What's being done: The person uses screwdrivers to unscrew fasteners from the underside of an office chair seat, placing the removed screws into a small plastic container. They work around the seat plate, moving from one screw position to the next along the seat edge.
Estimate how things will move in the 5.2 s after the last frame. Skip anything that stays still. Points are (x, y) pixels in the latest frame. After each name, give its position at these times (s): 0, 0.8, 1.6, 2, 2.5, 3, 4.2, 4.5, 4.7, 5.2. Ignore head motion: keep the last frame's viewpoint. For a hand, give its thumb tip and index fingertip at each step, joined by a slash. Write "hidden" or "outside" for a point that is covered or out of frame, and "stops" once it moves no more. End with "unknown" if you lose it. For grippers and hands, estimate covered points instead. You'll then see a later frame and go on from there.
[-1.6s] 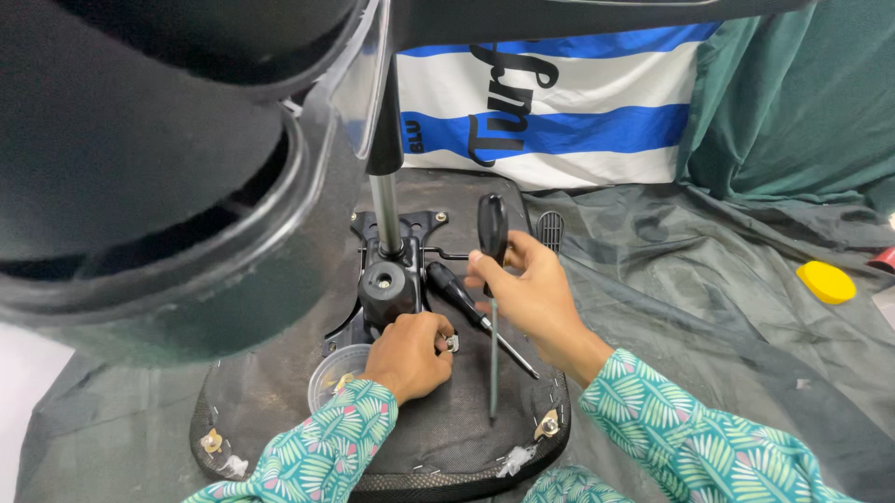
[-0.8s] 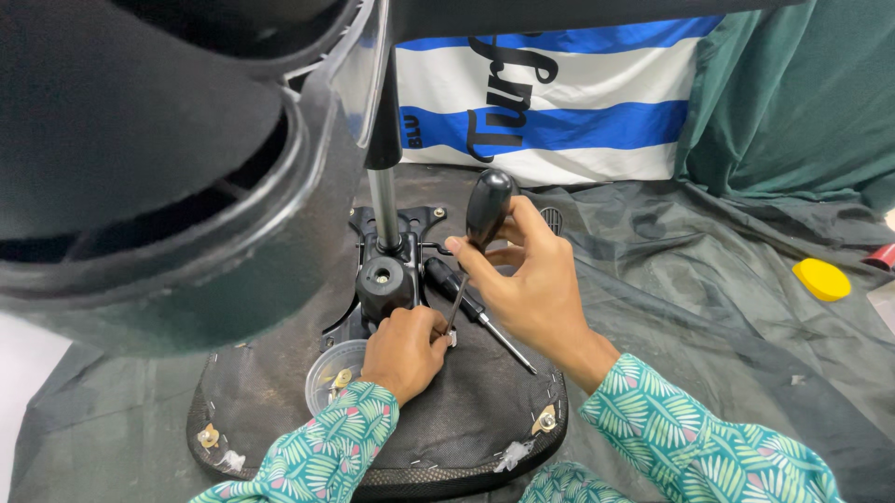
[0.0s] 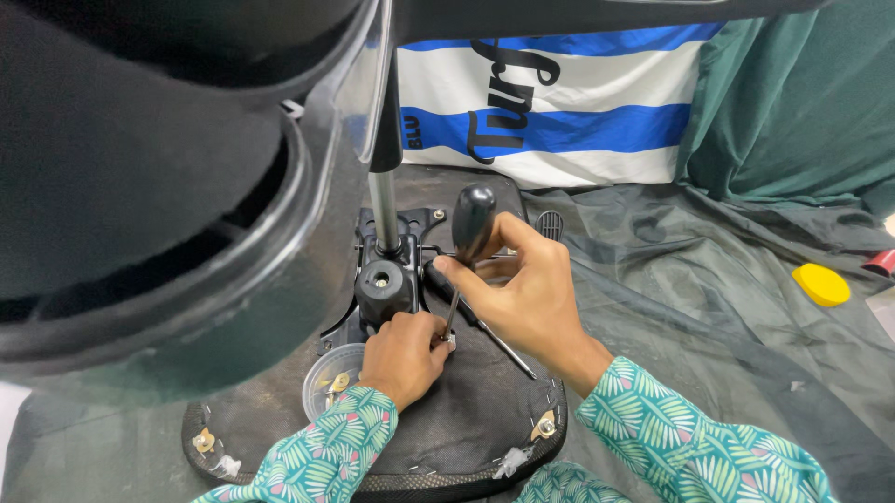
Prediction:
long screwdriver with a thick black handle: (468, 242) (462, 245) (461, 253) (444, 254) (503, 221) (468, 321) (473, 325) stops
right hand: (443, 262)/(470, 256) (440, 271)/(461, 258) (426, 282)/(439, 258) (435, 290)/(423, 258) (481, 235)/(477, 231) (451, 333)/(452, 332) stops

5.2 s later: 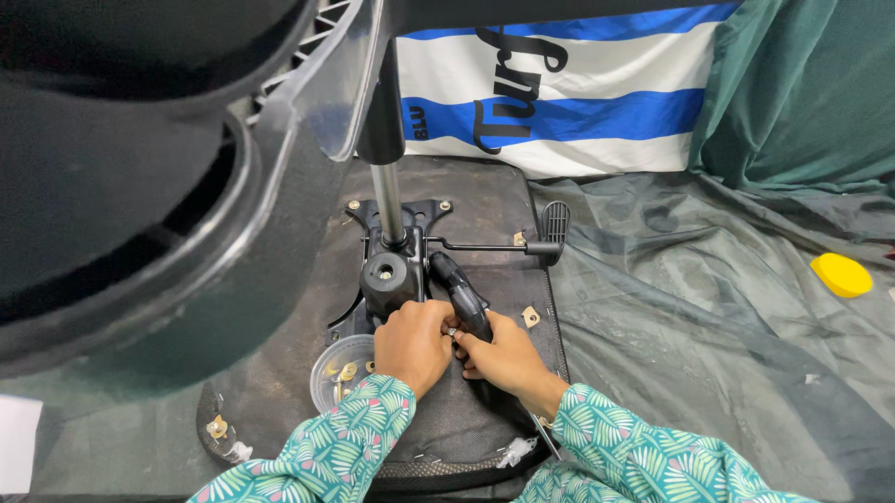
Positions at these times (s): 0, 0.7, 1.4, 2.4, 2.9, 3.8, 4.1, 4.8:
long screwdriver with a thick black handle: (478, 326) (524, 209) (494, 226) (442, 232) (434, 233) (467, 236) (474, 234) (605, 238)
left hand: (448, 335)/(451, 322) (454, 341)/(453, 330) (460, 337)/(451, 330) (461, 334)/(443, 329) (459, 337)/(443, 331) (456, 333)/(443, 330) (457, 335)/(445, 332) (499, 342)/(501, 310)
right hand: (457, 335)/(458, 334) (487, 207)/(487, 217) (451, 224)/(471, 254) (420, 255)/(420, 245) (426, 268)/(426, 238) (453, 270)/(452, 235) (446, 272)/(461, 238) (568, 265)/(573, 236)

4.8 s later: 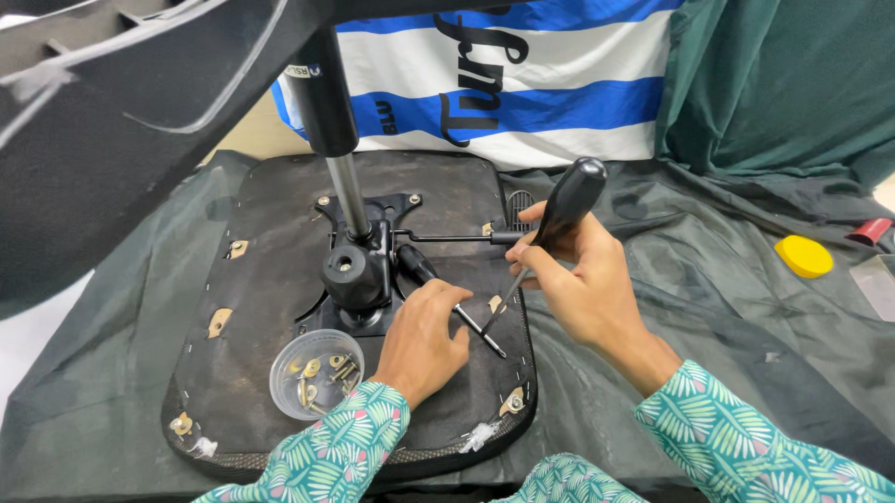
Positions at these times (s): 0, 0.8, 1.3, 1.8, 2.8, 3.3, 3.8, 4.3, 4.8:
long screwdriver with a thick black handle: (555, 221) (452, 232) (409, 234) (442, 222) (441, 302) (444, 309) (443, 311) (444, 315) (447, 308)
left hand: (464, 329)/(464, 297) (427, 321)/(412, 318) (424, 325)/(412, 319) (423, 326)/(414, 319) (426, 328)/(419, 315) (418, 321)/(422, 311) (423, 319)/(411, 321) (418, 325)/(421, 319) (419, 329)/(415, 311)
right hand: (520, 249)/(526, 220) (424, 261)/(441, 220) (396, 264)/(402, 235) (405, 257)/(419, 235) (428, 319)/(428, 322) (436, 330)/(428, 323) (435, 333)/(427, 321) (433, 337)/(426, 324) (428, 327)/(426, 324)

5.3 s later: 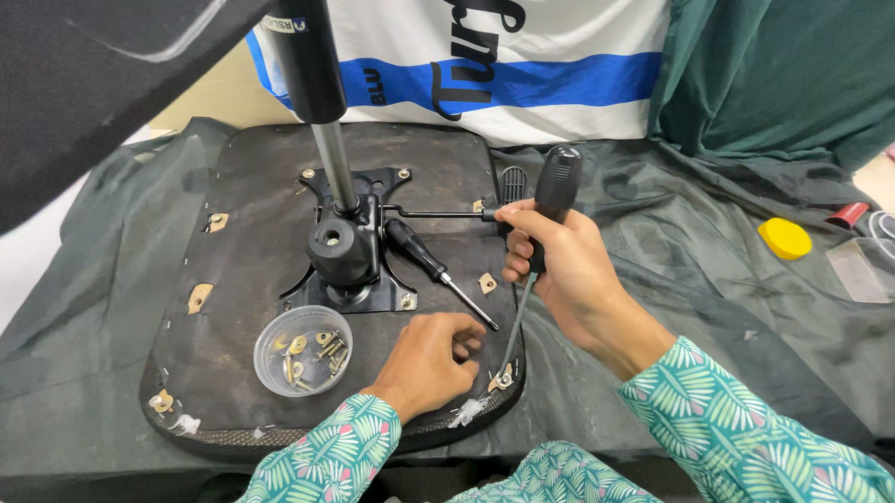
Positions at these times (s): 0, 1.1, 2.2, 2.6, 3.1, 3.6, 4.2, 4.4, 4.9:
long screwdriver with a thick black handle: (548, 212) (547, 287) (497, 340) (501, 343) (499, 349) (502, 347) (527, 298) (552, 251) (568, 272)
left hand: (473, 362)/(477, 335) (508, 387)/(496, 374) (500, 387)/(492, 376) (507, 381)/(492, 375) (500, 384)/(494, 374) (508, 386)/(495, 376) (502, 389)/(502, 375) stops
right hand: (508, 216)/(506, 220) (496, 288)/(521, 316) (510, 361)/(497, 358) (509, 369)/(491, 362) (505, 373)/(493, 360) (507, 375)/(491, 361) (512, 326)/(523, 311) (532, 279)/(530, 257) (535, 297)/(541, 263)

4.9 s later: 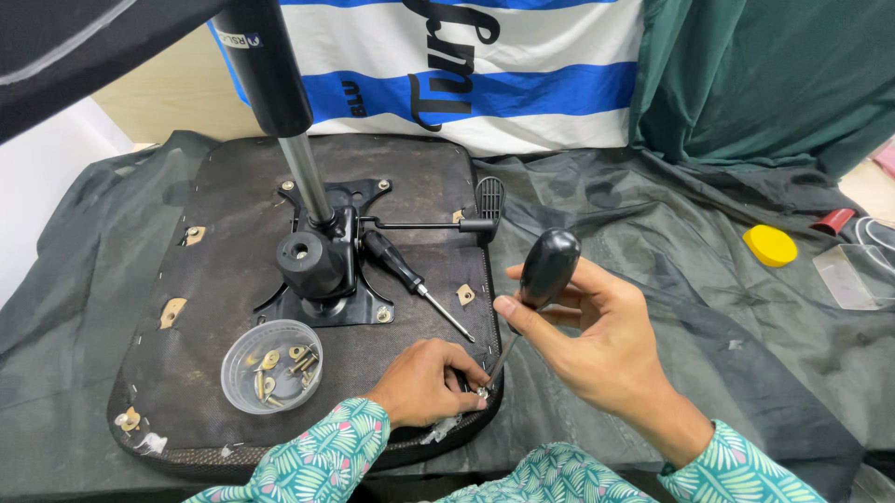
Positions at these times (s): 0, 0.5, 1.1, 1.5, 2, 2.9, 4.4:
long screwdriver with a thick black handle: (540, 285) (546, 301) (532, 323) (542, 301) (516, 332) (525, 339) (583, 296)
right hand: (506, 312)/(513, 277) (499, 329)/(529, 310) (491, 360)/(516, 329) (512, 343)/(502, 307) (492, 369)/(493, 334) (500, 371)/(491, 331) (544, 331)/(533, 300)

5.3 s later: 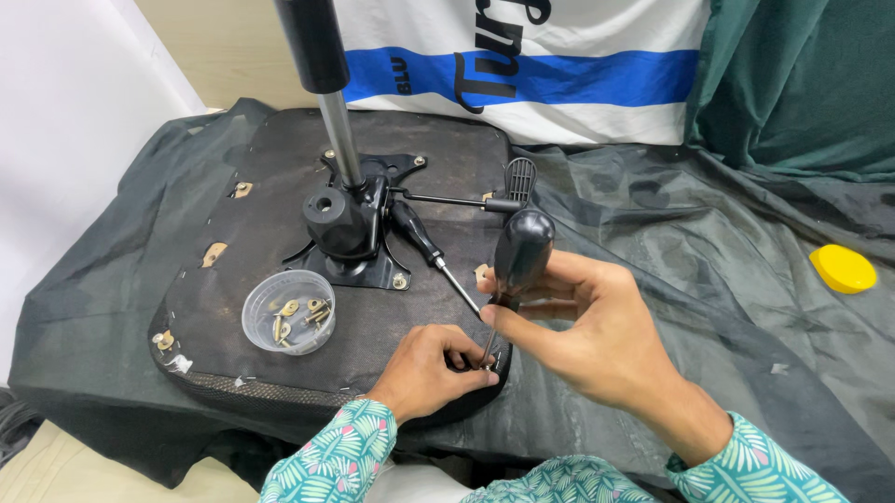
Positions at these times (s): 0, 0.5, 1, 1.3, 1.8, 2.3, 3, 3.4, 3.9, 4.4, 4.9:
long screwdriver with a thick black handle: (516, 268) (516, 267) (515, 272) (518, 267) (501, 324) (503, 340) (497, 341) (506, 310) (529, 259) (537, 260) (570, 260)
right hand: (495, 319)/(489, 282) (482, 308)/(482, 284) (501, 324)/(479, 288) (498, 300)/(480, 282) (502, 351)/(493, 345) (502, 363)/(491, 352) (504, 368)/(492, 347) (502, 337)/(503, 330) (490, 283)/(495, 258) (494, 283)/(500, 252) (521, 279)/(528, 246)

